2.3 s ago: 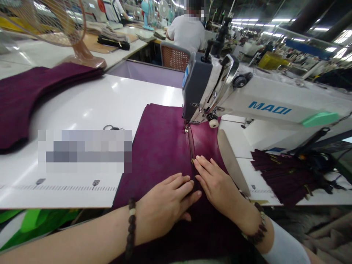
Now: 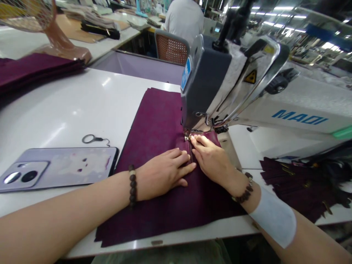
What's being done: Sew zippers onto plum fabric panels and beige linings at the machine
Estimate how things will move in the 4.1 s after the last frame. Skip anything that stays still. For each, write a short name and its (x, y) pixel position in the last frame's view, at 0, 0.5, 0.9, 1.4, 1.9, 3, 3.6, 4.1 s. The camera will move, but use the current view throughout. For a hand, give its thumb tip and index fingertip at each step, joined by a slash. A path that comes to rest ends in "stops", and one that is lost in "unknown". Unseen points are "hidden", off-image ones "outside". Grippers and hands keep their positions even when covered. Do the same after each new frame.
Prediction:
plum fabric panel with zipper and beige lining: (173, 155) (173, 149) (174, 149) (173, 148) (174, 148) (173, 146) (173, 144) (173, 142)
left hand: (189, 183)/(195, 166) (187, 174)/(194, 159) (186, 175)/(190, 165) (187, 194)/(192, 162) (191, 191)/(194, 162) (189, 191)/(193, 166) (191, 188)/(194, 164) (190, 184)/(192, 161)
right hand: (195, 149)/(191, 138) (193, 143)/(189, 136) (193, 145)/(189, 136) (191, 147)/(189, 136) (192, 146)/(189, 136) (193, 145)/(188, 134) stops

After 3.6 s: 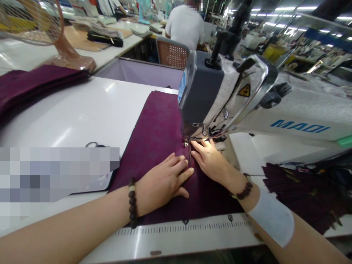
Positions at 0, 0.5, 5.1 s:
plum fabric panel with zipper and beige lining: (173, 150) (173, 148) (205, 154)
right hand: (193, 150)/(188, 142) (192, 148)/(188, 144) (194, 191)/(191, 160)

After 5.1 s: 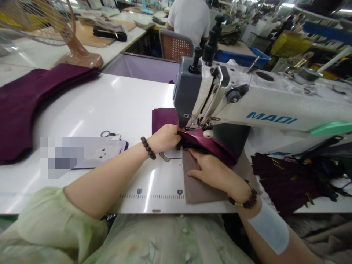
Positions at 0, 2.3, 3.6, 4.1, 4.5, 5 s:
plum fabric panel with zipper and beige lining: (199, 143) (197, 147) (194, 150) (195, 149) (195, 147) (196, 146)
right hand: (188, 172)/(187, 148) (204, 161)/(207, 146) unknown

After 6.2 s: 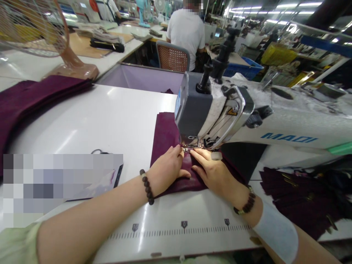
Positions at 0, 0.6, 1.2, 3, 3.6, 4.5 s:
plum fabric panel with zipper and beige lining: (198, 161) (198, 161) (198, 161) (206, 200) (204, 198) (203, 197)
left hand: (192, 176)/(184, 156) (190, 176)/(183, 154) (190, 177)/(183, 154) (183, 163)/(183, 157) (187, 179)/(187, 161) (187, 176)/(187, 159)
right hand: (195, 165)/(190, 152) (195, 164)/(190, 152) (195, 164)/(190, 151) (198, 171)/(189, 160) (197, 174)/(188, 160) (197, 171)/(189, 157)

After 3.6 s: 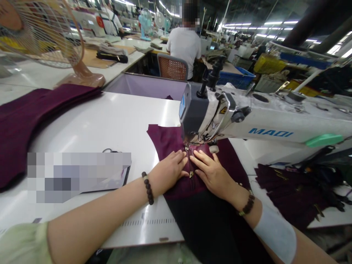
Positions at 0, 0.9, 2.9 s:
plum fabric panel with zipper and beige lining: (205, 191) (204, 190) (228, 203)
left hand: (189, 175)/(188, 159) (188, 172)/(188, 157) (199, 237)/(194, 234)
right hand: (198, 170)/(190, 158) (198, 167)/(190, 155) outside/(220, 258)

